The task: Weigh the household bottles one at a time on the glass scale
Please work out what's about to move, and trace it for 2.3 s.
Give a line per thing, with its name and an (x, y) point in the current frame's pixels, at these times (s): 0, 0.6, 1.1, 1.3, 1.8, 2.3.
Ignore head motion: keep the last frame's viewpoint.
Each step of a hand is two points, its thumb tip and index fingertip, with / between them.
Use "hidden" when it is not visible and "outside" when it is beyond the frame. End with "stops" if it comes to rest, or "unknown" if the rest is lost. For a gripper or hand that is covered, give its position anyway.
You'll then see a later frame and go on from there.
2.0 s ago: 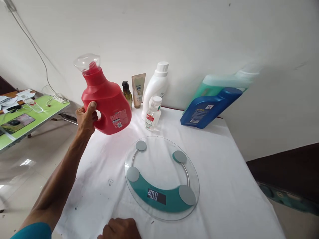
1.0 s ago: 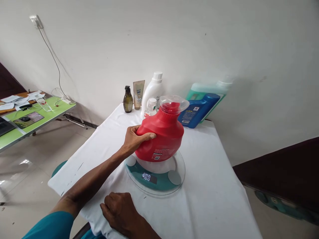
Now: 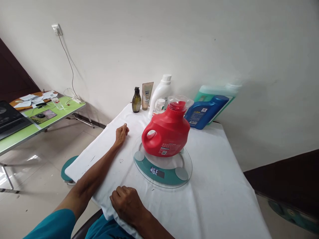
right hand: (117, 197)/(117, 202) (109, 208)/(110, 207) stops

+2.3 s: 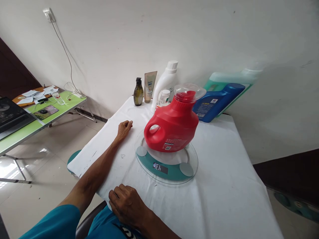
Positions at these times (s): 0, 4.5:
clear bottle with white cap and red label: (163, 99) (157, 99)
left hand: (132, 121)/(131, 129) (166, 105)/(158, 102)
right hand: (111, 201)/(112, 201) (109, 195)/(114, 200)

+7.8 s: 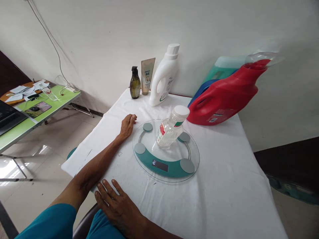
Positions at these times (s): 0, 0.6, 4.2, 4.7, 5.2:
white detergent jug: (164, 76) (164, 76) (164, 78) (164, 73) (164, 64)
left hand: (134, 114)/(137, 120) (134, 114)/(137, 119) (164, 74)/(155, 76) unknown

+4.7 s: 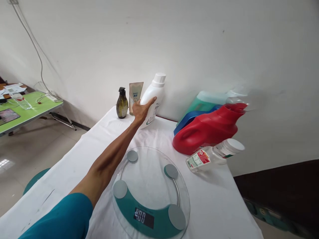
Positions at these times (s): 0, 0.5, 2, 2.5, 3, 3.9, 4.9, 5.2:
white detergent jug: (150, 99) (150, 93) (161, 153) stops

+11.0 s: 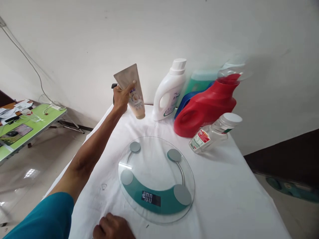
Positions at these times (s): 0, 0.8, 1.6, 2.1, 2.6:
beige squeeze tube: (133, 92) (155, 143) (159, 143) stops
left hand: (136, 80)/(132, 86) (164, 148)/(160, 144) (112, 137)/(120, 141) (115, 137)/(122, 144) (116, 138)/(122, 145)

